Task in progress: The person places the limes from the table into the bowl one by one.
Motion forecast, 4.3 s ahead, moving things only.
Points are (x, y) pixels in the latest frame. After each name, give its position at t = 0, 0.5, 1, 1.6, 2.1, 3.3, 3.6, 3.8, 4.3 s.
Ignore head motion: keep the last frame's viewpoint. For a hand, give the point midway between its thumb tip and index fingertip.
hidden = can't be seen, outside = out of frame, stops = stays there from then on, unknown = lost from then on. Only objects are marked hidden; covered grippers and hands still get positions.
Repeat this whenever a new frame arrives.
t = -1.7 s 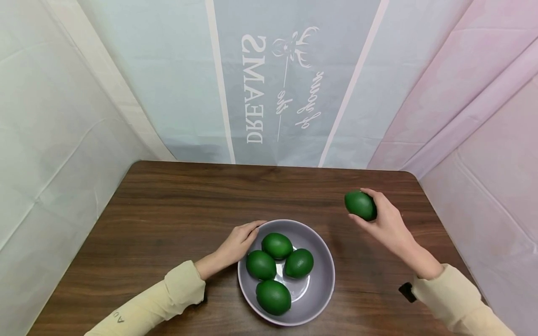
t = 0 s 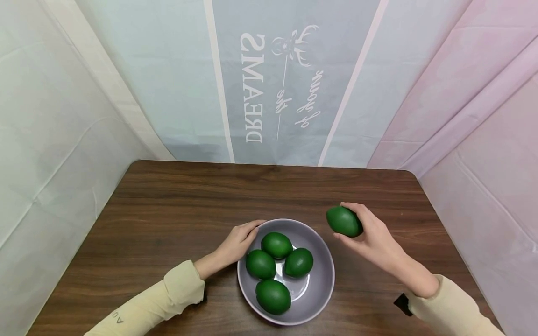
green lime: (344, 221) (338, 230) (332, 236) (325, 245) (322, 252) (312, 268) (310, 274) (309, 277) (309, 283)
right hand: (345, 222) (338, 231) (332, 238) (325, 248) (319, 255) (310, 275) (309, 280) (308, 282) (307, 289)

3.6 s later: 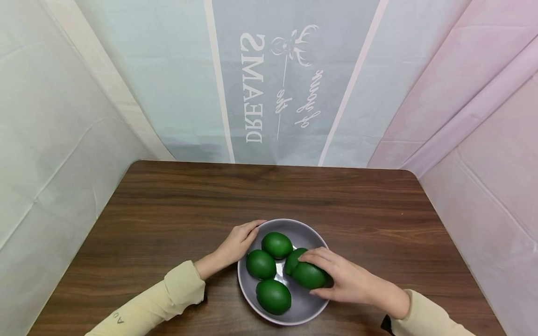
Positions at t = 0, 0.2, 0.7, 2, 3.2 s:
green lime: (310, 274) (309, 277) (309, 282) (308, 287) (304, 284)
right hand: (309, 280) (309, 282) (308, 289) (305, 295) (308, 279)

